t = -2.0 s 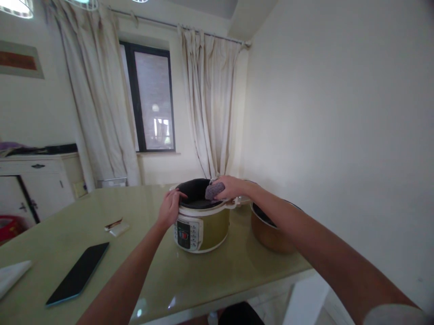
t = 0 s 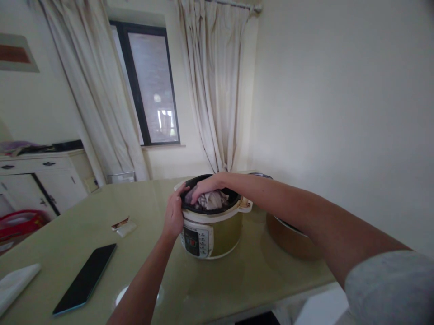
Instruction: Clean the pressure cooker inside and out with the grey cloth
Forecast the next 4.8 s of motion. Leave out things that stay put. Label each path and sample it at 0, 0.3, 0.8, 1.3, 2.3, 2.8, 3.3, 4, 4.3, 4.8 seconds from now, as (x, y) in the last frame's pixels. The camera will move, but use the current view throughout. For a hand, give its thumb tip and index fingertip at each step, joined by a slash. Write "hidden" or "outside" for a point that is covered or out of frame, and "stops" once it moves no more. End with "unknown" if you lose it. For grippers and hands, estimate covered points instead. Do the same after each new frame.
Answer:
grey patterned cloth: (214, 203) (212, 203) (191, 186) (198, 191) (214, 202) (189, 181) (215, 203) (174, 223) (171, 260) (152, 295)
copper-coloured inner pot: (295, 236) (295, 236) (295, 236) (295, 236) (295, 236) (295, 236) (295, 236) (295, 236) (304, 227) (314, 229)
left hand: (179, 195)/(187, 188) (179, 195)/(188, 187) (178, 196)/(190, 189) (174, 195)/(188, 188) (175, 199)/(188, 189) (175, 200)/(186, 187) (177, 195)/(186, 186) (170, 206)/(153, 193) (169, 234)/(162, 227) (197, 207)/(194, 193)

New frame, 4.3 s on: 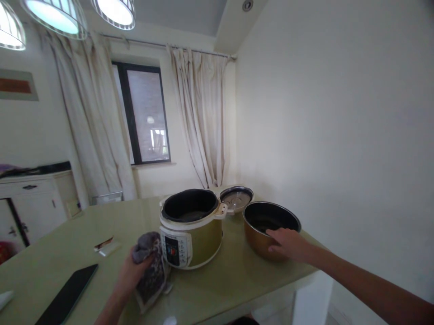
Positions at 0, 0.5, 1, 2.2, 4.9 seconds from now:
grey patterned cloth: (151, 267) (131, 265) stops
copper-coloured inner pot: (271, 230) (266, 226) (191, 183) (188, 201) (191, 205)
left hand: (152, 247)/(145, 242) (177, 216)/(176, 205) (170, 209)/(165, 195) (181, 206)/(182, 218) (172, 202)/(178, 195)
right hand: (270, 247)/(264, 238) (275, 227)/(280, 230) (202, 188)/(207, 186) (183, 233)/(189, 218) unknown

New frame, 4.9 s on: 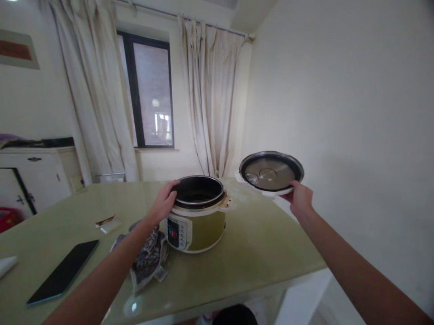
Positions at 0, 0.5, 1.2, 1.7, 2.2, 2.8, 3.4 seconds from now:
pressure cooker lid: hidden (219, 169) (192, 159) (201, 167) (197, 182) (198, 192) (199, 192)
left hand: (176, 190)/(181, 183) (198, 168)/(205, 163) unknown

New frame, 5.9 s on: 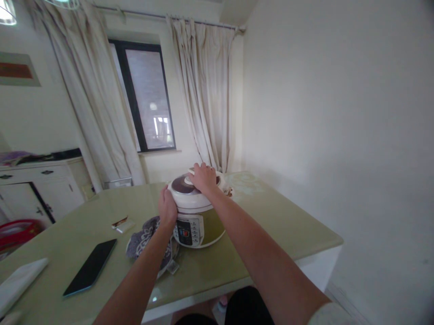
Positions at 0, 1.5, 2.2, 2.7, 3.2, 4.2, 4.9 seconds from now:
grey patterned cloth: (146, 244) (169, 249) (206, 230) (225, 218) (208, 219) (209, 216) (205, 250)
pressure cooker body: (198, 224) (202, 220) (231, 203) (243, 192) stops
pressure cooker lid: (196, 188) (200, 186) (231, 179) (244, 170) stops
left hand: (166, 189)/(170, 184) (172, 226)/(168, 209) (205, 217)/(205, 197) (226, 205)/(219, 189) (196, 208)/(199, 208) (181, 208)/(179, 200) (172, 248)/(180, 239)
right hand: (188, 173)/(195, 169) (227, 217)/(230, 204) (257, 199)/(254, 194) (268, 192)/(269, 191) (219, 220)/(222, 205) (229, 180)/(225, 180) (217, 246)/(210, 235)

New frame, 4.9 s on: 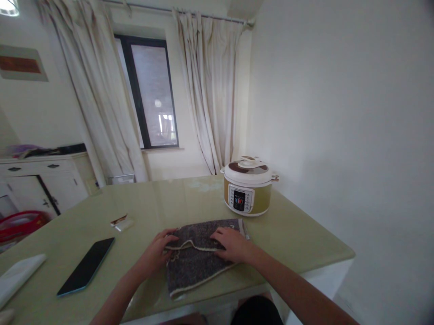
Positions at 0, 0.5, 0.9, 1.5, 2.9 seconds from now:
grey patterned cloth: (203, 255) (206, 253) (207, 252) (209, 259) (230, 252)
left hand: (170, 250)/(178, 240) (171, 239)/(172, 239) (167, 244)/(168, 238) (174, 254)/(175, 255) (216, 245)/(208, 231)
right hand: (217, 251)/(210, 239) (229, 219)/(223, 218) (238, 216)/(232, 215) (247, 251)/(234, 240) (241, 241)/(243, 224)

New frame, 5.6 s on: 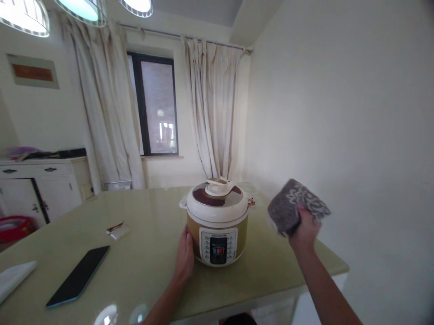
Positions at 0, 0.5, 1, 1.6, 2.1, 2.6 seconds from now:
grey patterned cloth: (295, 207) (195, 204) (181, 212) (231, 203) (193, 229) (228, 224)
right hand: (292, 203)/(293, 201) (189, 221)/(192, 202) (178, 225)/(183, 208) (225, 216)/(229, 198) (194, 249)/(188, 229) (223, 245)/(225, 224)

